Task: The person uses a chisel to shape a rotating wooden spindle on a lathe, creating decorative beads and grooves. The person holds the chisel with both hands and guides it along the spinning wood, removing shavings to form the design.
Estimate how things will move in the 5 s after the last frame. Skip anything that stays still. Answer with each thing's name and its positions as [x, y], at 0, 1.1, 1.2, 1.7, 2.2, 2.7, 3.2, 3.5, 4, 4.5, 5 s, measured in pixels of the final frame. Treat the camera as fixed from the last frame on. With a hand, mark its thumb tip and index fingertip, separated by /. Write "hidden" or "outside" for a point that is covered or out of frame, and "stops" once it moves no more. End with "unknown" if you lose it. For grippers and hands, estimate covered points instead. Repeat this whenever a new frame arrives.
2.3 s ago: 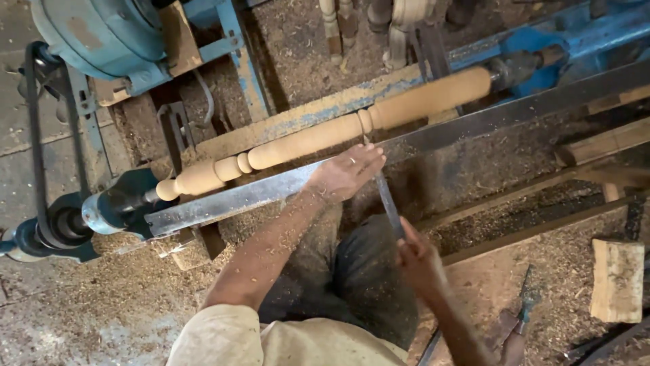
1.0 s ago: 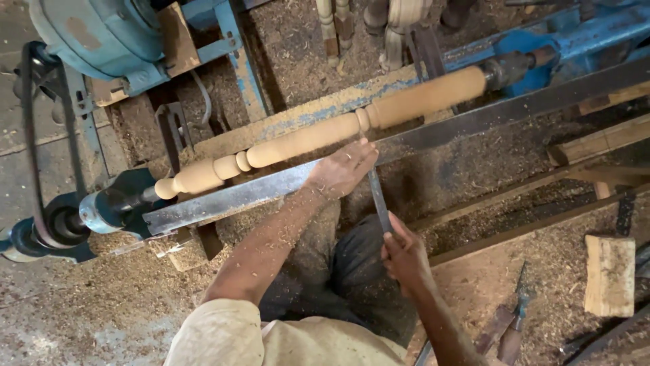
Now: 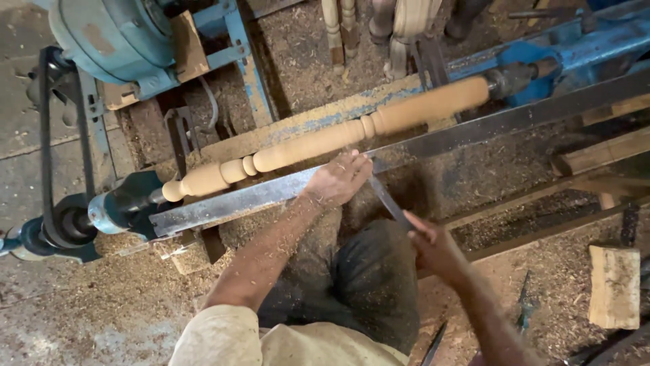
flat steel chisel: [391, 204] [369, 211] [371, 212] [389, 202] [375, 207] [374, 208] [373, 208] [375, 207] [375, 203] [361, 210] [379, 200]
left hand: [359, 177]/[367, 161] [367, 178]/[371, 162] [366, 178]/[371, 161] [361, 175]/[369, 159] [357, 174]/[369, 159] [415, 238]/[416, 226] [350, 183]/[373, 165] [351, 183]/[368, 166] [349, 183]/[361, 167] stops
right hand: [411, 234]/[404, 212] [370, 246]/[375, 225] [374, 246]/[379, 224] [407, 233]/[403, 209] [381, 243]/[383, 221] [425, 256]/[442, 238] [382, 240]/[374, 238] [383, 234]/[382, 211] [391, 232]/[387, 212] [365, 240]/[367, 220] [399, 228]/[394, 206]

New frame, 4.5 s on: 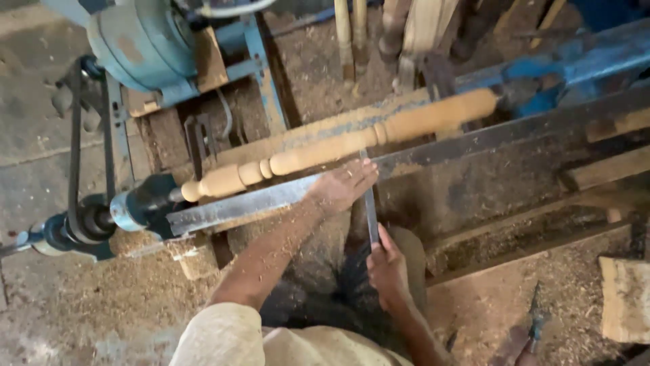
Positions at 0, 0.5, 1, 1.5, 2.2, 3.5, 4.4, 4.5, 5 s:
flat steel chisel: [371, 215] [389, 205] [376, 209] [368, 212] [387, 204] [376, 213] [373, 213] [378, 211] [381, 210]
left hand: [357, 188]/[373, 171] [360, 188]/[370, 170] [356, 186]/[373, 169] [356, 185]/[375, 169] [359, 183]/[373, 166] [346, 190]/[356, 171] [352, 187]/[365, 168] stops
right hand: [374, 245]/[376, 225] [408, 234]/[403, 212] [386, 243]/[385, 224] [366, 245]/[371, 226] [404, 233]/[400, 214] [391, 240]/[387, 220] [382, 243]/[381, 224] [391, 240]/[388, 221] [396, 238]/[393, 220]

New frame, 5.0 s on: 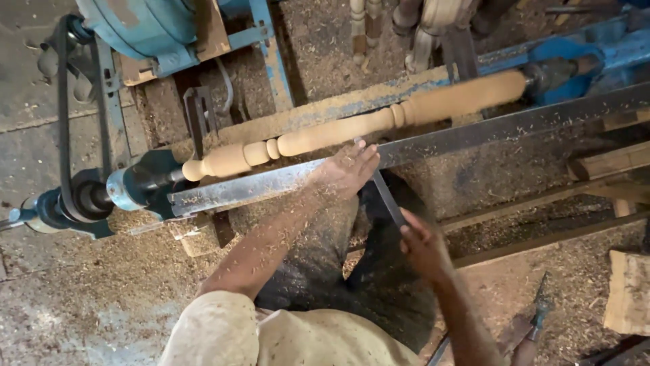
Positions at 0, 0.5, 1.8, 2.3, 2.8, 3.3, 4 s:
flat steel chisel: [389, 200] [374, 199] [357, 211] [352, 210] [364, 202] [372, 205] [353, 211]
left hand: [360, 175]/[374, 155] [364, 172]/[383, 152] [344, 182]/[363, 163] [328, 188]/[344, 166] [334, 184]/[339, 167] [341, 184]/[352, 163] [334, 188]/[348, 169]
right hand: [403, 229]/[400, 210] [373, 231]/[376, 211] [357, 243]/[362, 222] [360, 243]/[360, 221] [388, 232]/[381, 208] [390, 232]/[386, 211] [358, 248]/[361, 226]

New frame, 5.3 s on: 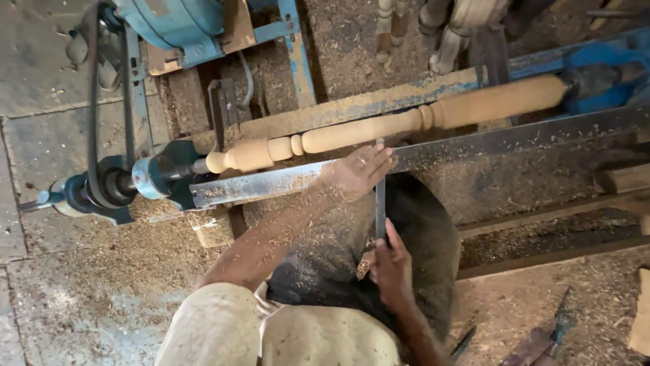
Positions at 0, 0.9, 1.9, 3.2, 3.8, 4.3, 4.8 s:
flat steel chisel: [380, 206] [395, 201] [388, 205] [394, 200] [386, 202] [403, 199] [394, 202]
left hand: [368, 180]/[389, 159] [370, 174]/[380, 157] [381, 178]/[390, 156] [382, 172]/[397, 150] [386, 173]/[397, 152] [387, 167]/[386, 147] [377, 175]/[392, 153]
right hand: [377, 241]/[383, 219] [411, 234]/[408, 214] [393, 241]/[395, 220] [397, 235]/[398, 216] [383, 235]/[388, 215] [422, 229]/[417, 207] [401, 238]/[400, 220]

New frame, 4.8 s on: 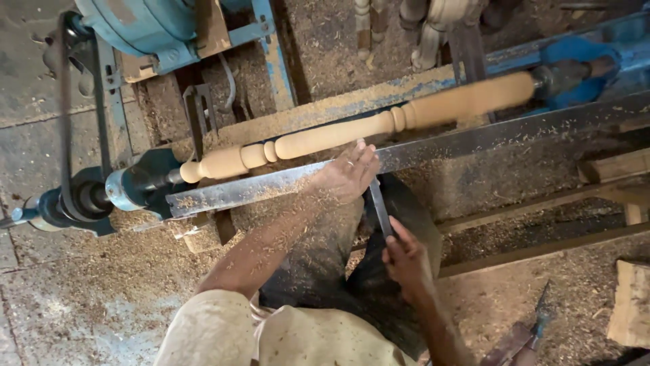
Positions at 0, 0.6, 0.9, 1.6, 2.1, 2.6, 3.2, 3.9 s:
flat steel chisel: [380, 206] [367, 208] [369, 207] [381, 202] [384, 201] [387, 199] [382, 202] [393, 199]
left hand: [361, 180]/[375, 158] [369, 180]/[380, 155] [366, 175]/[385, 153] [370, 177]/[389, 155] [366, 173]/[384, 155] [369, 174]/[384, 153] [368, 176]/[388, 155] [368, 174]/[383, 154]
right hand: [389, 242]/[389, 223] [362, 239]/[369, 218] [364, 236]/[369, 216] [381, 238]/[385, 218] [389, 238]/[392, 215] [397, 234]/[396, 215] [383, 237]/[388, 216] [402, 232]/[401, 210]

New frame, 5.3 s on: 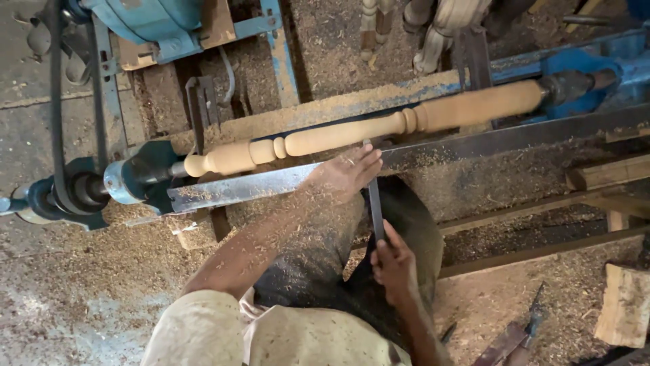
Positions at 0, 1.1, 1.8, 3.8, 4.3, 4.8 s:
flat steel chisel: [376, 207] [370, 207] [355, 211] [496, 346] stops
narrow dark pointed chisel: [447, 334] [447, 334] [447, 334] [443, 301] [437, 322] [431, 226]
left hand: [360, 180]/[378, 160] [351, 184]/[370, 159] [328, 193]/[348, 166] [463, 245]/[478, 212] [416, 324]/[442, 312] [399, 284]/[395, 276]
right hand: [379, 243]/[380, 224] [372, 242]/[375, 221] [362, 246]/[364, 225] [425, 323]/[446, 322] [428, 354]/[430, 344] [425, 259]/[423, 249]

